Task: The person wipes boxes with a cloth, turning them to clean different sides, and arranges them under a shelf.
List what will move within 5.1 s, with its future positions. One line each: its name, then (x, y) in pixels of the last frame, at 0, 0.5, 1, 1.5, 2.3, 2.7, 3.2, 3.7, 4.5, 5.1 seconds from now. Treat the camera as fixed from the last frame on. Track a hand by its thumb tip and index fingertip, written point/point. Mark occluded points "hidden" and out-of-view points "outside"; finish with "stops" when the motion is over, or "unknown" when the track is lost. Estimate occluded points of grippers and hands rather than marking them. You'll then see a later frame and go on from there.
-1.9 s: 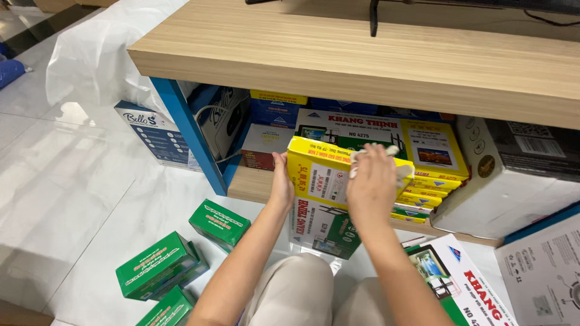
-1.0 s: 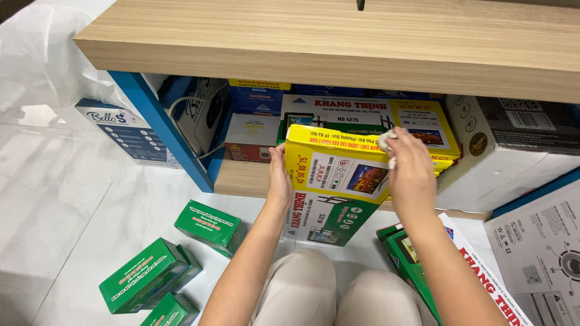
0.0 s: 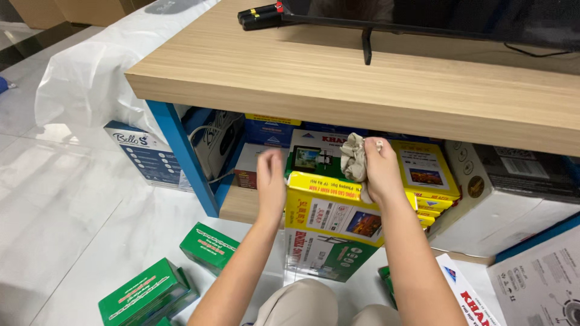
beige wiping cloth: (356, 160) (362, 128) (359, 141) (376, 147) (359, 156) (362, 150) (373, 143) (354, 139) (382, 153) (350, 150)
left hand: (277, 156)/(280, 152) (356, 128)/(352, 124) (346, 122)/(354, 122) (355, 135)/(349, 126) (354, 141)/(360, 128) (347, 138)/(348, 120) (341, 133)/(349, 126) (351, 139)/(345, 124) (341, 134)/(338, 129) (330, 132)/(316, 109)
right hand: (369, 137)/(361, 139) (377, 136)/(376, 118) (382, 131)/(378, 130) (417, 133)/(408, 129) (374, 154)/(359, 141) (383, 141)/(384, 138) (388, 147)/(401, 127) (365, 150)/(365, 124) (422, 142)/(406, 135) (367, 146)/(355, 146)

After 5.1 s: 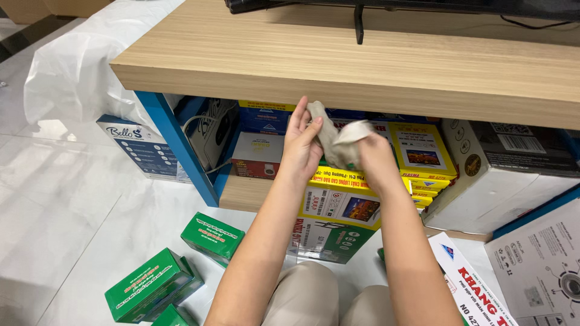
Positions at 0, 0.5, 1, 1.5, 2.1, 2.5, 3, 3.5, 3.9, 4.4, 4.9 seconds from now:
beige wiping cloth: (340, 138) (351, 135) (380, 141) (383, 142) (358, 141) (352, 147) (345, 144) (342, 149) (347, 144) (394, 125) (346, 191)
left hand: (319, 119)/(306, 97) (323, 122)/(311, 95) (343, 148)/(337, 131) (365, 156)/(355, 129) (325, 118)/(330, 127) (340, 120)/(349, 122) (334, 126)/(336, 128) (329, 121)/(337, 135) (353, 136)/(344, 133) (349, 130)/(343, 127) (319, 118)/(341, 125)
right hand: (356, 133)/(345, 133) (383, 122)/(370, 121) (413, 129)/(397, 121) (408, 125)/(396, 123) (375, 128)/(371, 116) (356, 136)/(364, 133) (357, 135)/(372, 125) (339, 139)/(347, 120) (354, 131)/(356, 130) (429, 86)/(430, 92) (340, 215)/(348, 188)

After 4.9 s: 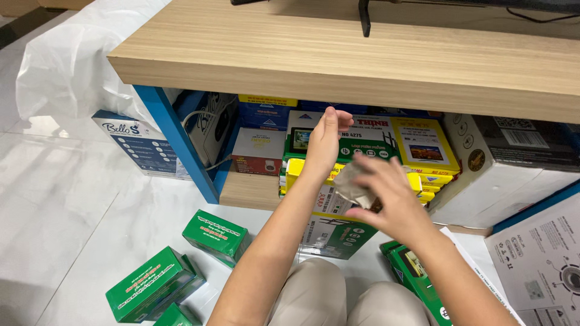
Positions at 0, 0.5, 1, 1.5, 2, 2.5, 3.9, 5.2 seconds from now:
yellow and green Khang Thinh box: (340, 213) (340, 213) (346, 197) (349, 197) (345, 193) (355, 203) (320, 152) (256, 169)
beige wiping cloth: (355, 185) (355, 176) (304, 159) (372, 159) (406, 194) (397, 208) hidden hidden
left hand: (328, 109)/(349, 118) (301, 123)/(309, 126) (285, 127)/(312, 120) (327, 148)/(324, 122) (367, 178)/(366, 137) (377, 174)/(350, 156) (246, 51)/(210, 72) (155, 88)/(142, 104)
right hand: (350, 209)/(357, 182) (360, 180)/(373, 158) (309, 170)/(306, 143) (382, 175)/(376, 152) (422, 198)/(409, 187) (415, 209)/(401, 198) (427, 207)/(413, 199) (381, 190)/(375, 188)

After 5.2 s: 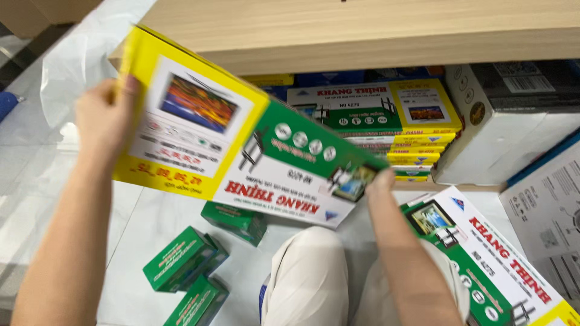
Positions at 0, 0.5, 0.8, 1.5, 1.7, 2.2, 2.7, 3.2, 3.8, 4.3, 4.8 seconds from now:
yellow and green Khang Thinh box: (245, 145) (287, 171) (295, 175) (304, 167) (309, 166) (292, 171) (306, 159) (299, 159) (299, 164) (292, 169) (326, 155)
beige wiping cloth: hidden (390, 206) (382, 227) (292, 160) (288, 138) (329, 204) (295, 130) (336, 210) (280, 155) (318, 186) (324, 226)
left hand: (135, 79)/(130, 97) (242, 114)/(227, 122) (282, 116)/(264, 121) (275, 116)/(277, 115) (269, 110)/(289, 124) (251, 124)/(251, 127) (274, 111)/(271, 114) (268, 112)/(262, 113) (267, 110)/(258, 118) (262, 117)/(252, 127) (320, 127)/(308, 114)
right hand: (382, 155)/(376, 153) (389, 198)/(383, 196) (384, 208)/(385, 207) (285, 181)/(284, 165) (264, 157)/(271, 151) (321, 195)/(332, 190) (277, 146)/(290, 122) (331, 208)/(338, 203) (262, 181)/(270, 155) (305, 197)/(312, 181) (319, 214)/(319, 212)

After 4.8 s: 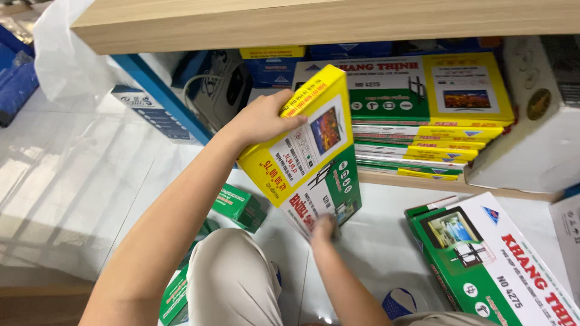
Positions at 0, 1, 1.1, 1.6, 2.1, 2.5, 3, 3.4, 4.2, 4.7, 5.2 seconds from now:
yellow and green Khang Thinh box: (310, 161) (332, 151) (333, 151) (312, 158) (296, 174) (296, 174) (302, 169) (336, 157) (410, 154) (444, 160) (446, 149)
beige wiping cloth: (330, 225) (354, 196) (357, 211) (371, 165) (315, 105) (318, 131) (294, 142) (301, 123) (355, 156) (334, 170) (392, 138)
left hand: (305, 124)/(295, 106) (336, 121)/(323, 96) (336, 122)/(322, 98) (331, 118)/(324, 88) (310, 101)/(288, 26) (315, 124)/(321, 83) (283, 126)/(300, 115) (291, 124)/(292, 91) (352, 157)/(354, 134) (331, 171)/(332, 161) (391, 148)/(396, 124)
right hand: (324, 211)/(325, 208) (371, 185)/(371, 177) (372, 195)/(369, 188) (398, 150)/(389, 142) (324, 60)/(320, 48) (347, 71)/(351, 70) (362, 83)/(364, 95) (434, 79)/(424, 93) (482, 93)/(508, 95) (576, 119)/(579, 120) (552, 81)/(576, 99)

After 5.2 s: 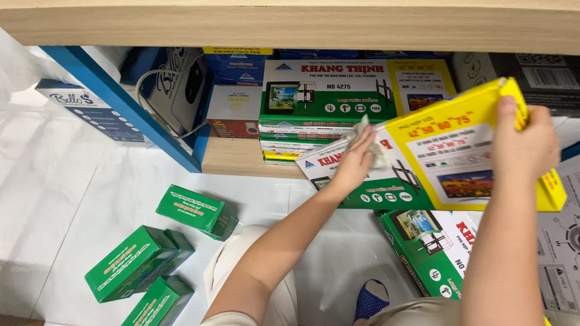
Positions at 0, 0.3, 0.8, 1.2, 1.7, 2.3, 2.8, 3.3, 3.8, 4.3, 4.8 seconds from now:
yellow and green Khang Thinh box: (426, 158) (406, 152) (411, 160) (396, 172) (390, 176) (428, 221) (498, 301) (494, 309) (463, 288) (479, 293) (482, 298)
beige wiping cloth: (370, 145) (367, 117) (326, 164) (316, 174) (299, 169) (321, 183) (346, 201) (379, 212) (373, 215) (356, 222) (366, 235)
left hand: (369, 154)/(374, 132) (374, 146)/(381, 113) (328, 159)/(333, 139) (316, 171)/(316, 148) (322, 161)/(328, 144) (317, 169)/(326, 151) (357, 170)/(363, 181) (408, 194)/(406, 189) (390, 200)/(397, 189) (374, 228)/(383, 211) (380, 224)/(379, 215)
right hand: (510, 102)/(524, 118) (446, 101)/(472, 111) (465, 107)/(487, 119) (442, 145)/(473, 132) (416, 143)/(455, 151) (500, 221)/(525, 226) outside outside outside (417, 284)/(440, 254) (418, 280)/(461, 255)

